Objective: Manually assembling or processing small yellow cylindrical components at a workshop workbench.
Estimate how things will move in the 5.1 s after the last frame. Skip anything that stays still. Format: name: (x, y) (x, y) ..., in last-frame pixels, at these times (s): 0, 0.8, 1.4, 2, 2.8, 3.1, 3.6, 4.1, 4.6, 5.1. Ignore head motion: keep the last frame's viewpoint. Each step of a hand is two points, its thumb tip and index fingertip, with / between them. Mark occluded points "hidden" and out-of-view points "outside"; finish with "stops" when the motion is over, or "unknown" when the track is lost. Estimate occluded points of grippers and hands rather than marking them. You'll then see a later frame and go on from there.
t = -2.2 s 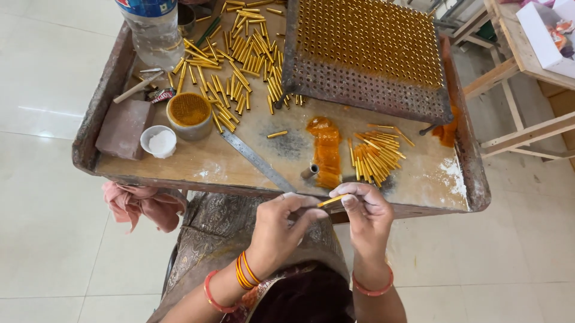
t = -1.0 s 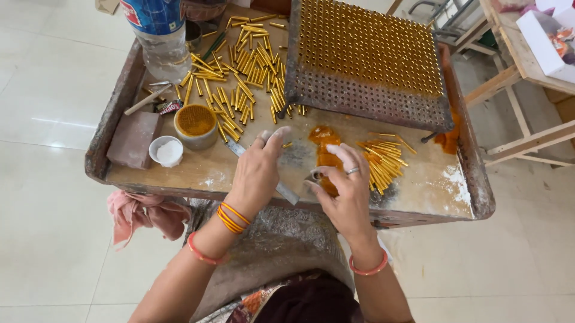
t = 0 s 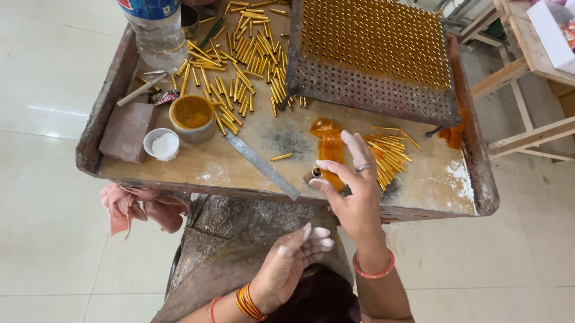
gold metal ferrule tube: hidden (350, 221) (323, 221) (320, 230) (309, 205) (307, 201) (304, 201) (387, 169) hidden hidden
gold metal ferrule tube: (281, 157) (281, 157) (281, 157) (281, 157) (281, 157) (281, 157) (281, 157) (281, 157) (333, 208) (344, 215)
left hand: (306, 227)/(323, 234) (335, 239)/(328, 217) (323, 227)/(326, 221) (311, 218)/(311, 220) (285, 206)/(277, 182) (286, 205)/(274, 182) (286, 205)/(275, 181) (294, 170)/(295, 156) (321, 211)/(328, 194) (338, 221)/(342, 187)
right hand: (312, 184)/(321, 163) (364, 221)/(361, 215) (337, 230)/(345, 228) (320, 239)/(320, 220) (312, 213)/(314, 199) (309, 210)/(311, 198) (306, 210)/(308, 198) (382, 172)/(389, 162) (349, 172)/(351, 161) (350, 172)/(351, 167)

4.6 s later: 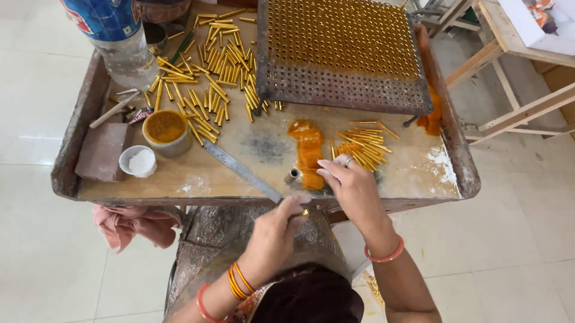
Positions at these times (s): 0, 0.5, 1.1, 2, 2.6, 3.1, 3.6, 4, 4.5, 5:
gold metal ferrule tube: (305, 212) (318, 217) (313, 231) (291, 206) (296, 217) (294, 219) (289, 216) (302, 191) (299, 246) (323, 227)
tuft of orange bristles: hidden hidden hidden (300, 223) (322, 212) (310, 219) hidden hidden hidden hidden
left hand: (297, 215)/(301, 198) (316, 223)/(315, 189) (307, 243)/(314, 238) (290, 211)/(294, 213) (285, 220)/(282, 208) (290, 221)/(287, 215) (289, 221)/(281, 213) (290, 234)/(295, 231) (311, 231)/(323, 222) (308, 236)/(306, 232)
right hand: (320, 173)/(321, 162) (322, 173)/(322, 167) (319, 175)/(320, 168) (301, 240)/(302, 208) (320, 213)/(318, 211) (306, 218)/(308, 211) (298, 223)/(302, 203) (301, 190)/(303, 185) (304, 245)/(308, 238) (333, 226)/(331, 221)

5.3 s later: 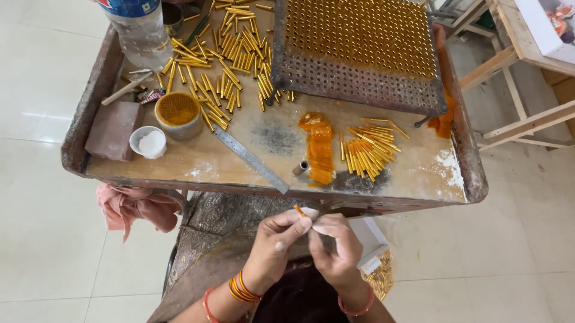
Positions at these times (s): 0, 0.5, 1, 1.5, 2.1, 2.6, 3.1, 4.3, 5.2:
gold metal ferrule tube: (305, 217) (304, 220) (314, 217) (311, 228) (306, 225) (334, 209) (344, 200) hidden hidden
left hand: (308, 225)/(312, 217) (302, 220)/(308, 213) (313, 220)/(317, 216) (314, 224)/(319, 211) (304, 223)/(306, 218) (305, 223)/(305, 218) (321, 216)/(318, 197) (292, 193)/(290, 180) (271, 149)/(275, 136)
right hand: (319, 229)/(328, 225) (321, 177)/(323, 174) (323, 211)/(322, 209) (325, 207)/(323, 207) (327, 181)/(327, 176) (345, 206)/(344, 204) (352, 200)/(357, 196) (312, 165)/(320, 154) (307, 174)/(315, 160)

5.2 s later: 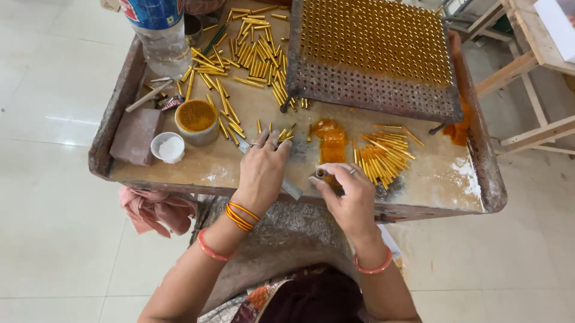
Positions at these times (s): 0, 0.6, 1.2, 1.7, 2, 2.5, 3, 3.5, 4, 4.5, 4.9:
gold metal ferrule tube: hidden hidden hidden (314, 238) (352, 224) (341, 224) (314, 230) (309, 225) (304, 211) (302, 204) (300, 203)
gold metal ferrule tube: hidden (292, 164) (294, 176) stops
left hand: (279, 158)/(283, 145) (280, 166)/(287, 152) (303, 232)/(325, 241) (330, 216)/(343, 218) (327, 236)/(325, 215) (325, 237)/(320, 216) (303, 229)/(301, 214) (295, 215)/(297, 208) (284, 210)/(270, 184) stops
right hand: (314, 182)/(322, 169) (310, 186)/(319, 171) (310, 188)/(319, 166) (328, 234)/(330, 230) (366, 222)/(363, 216) (360, 225)/(360, 221) (317, 238)/(319, 223) (312, 234)/(311, 221) (306, 220)/(306, 207) (305, 214)/(305, 201) (304, 212)/(304, 201)

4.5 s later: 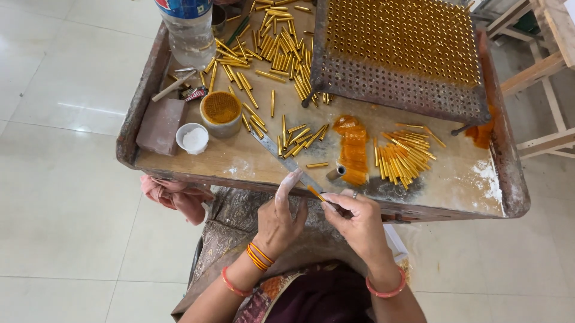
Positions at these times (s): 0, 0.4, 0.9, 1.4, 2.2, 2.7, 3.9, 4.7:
gold metal ferrule tube: (321, 197) (319, 196) (410, 163) hidden hidden hidden hidden hidden
gold metal ferrule tube: (317, 165) (317, 165) (327, 163) (347, 205) (360, 227) (325, 189) (343, 213) (338, 211)
tuft of orange bristles: hidden hidden hidden hidden hidden hidden (366, 212) (352, 214)
left hand: (303, 202)/(289, 175) (305, 201)/(289, 174) (309, 175)/(321, 157) (331, 213)/(341, 196) (353, 232)/(356, 198) (323, 212)/(328, 196) (327, 216)/(332, 204) (329, 214)/(331, 208)
right hand: (324, 207)/(324, 194) (323, 205)/(323, 194) (405, 167)/(415, 157) (364, 176)/(364, 167) (363, 177)/(367, 171) (368, 187)/(372, 178) (364, 212)/(361, 208) (343, 216)/(348, 207)

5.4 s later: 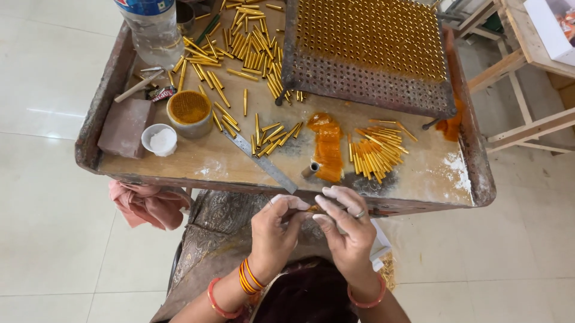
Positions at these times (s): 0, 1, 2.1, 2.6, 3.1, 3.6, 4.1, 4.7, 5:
gold metal ferrule tube: (312, 209) (345, 221) (319, 222) (325, 223) (318, 235) (314, 221) (321, 225) (319, 226) (327, 223)
left hand: (305, 213)/(304, 206) (326, 225)/(329, 209) (319, 224)/(323, 220) (325, 231)/(327, 222) (321, 230)/(327, 219) (313, 228)/(317, 219) (322, 232)/(324, 222) (320, 232)/(320, 225) (318, 228)/(319, 220)
right hand: (314, 217)/(320, 198) (354, 220)/(352, 216) (329, 219)/(331, 214) (332, 214)/(333, 217) (348, 209)/(343, 214) (332, 178)/(337, 171) (329, 213)/(329, 213) (329, 232)/(334, 222) (330, 227)/(334, 218)

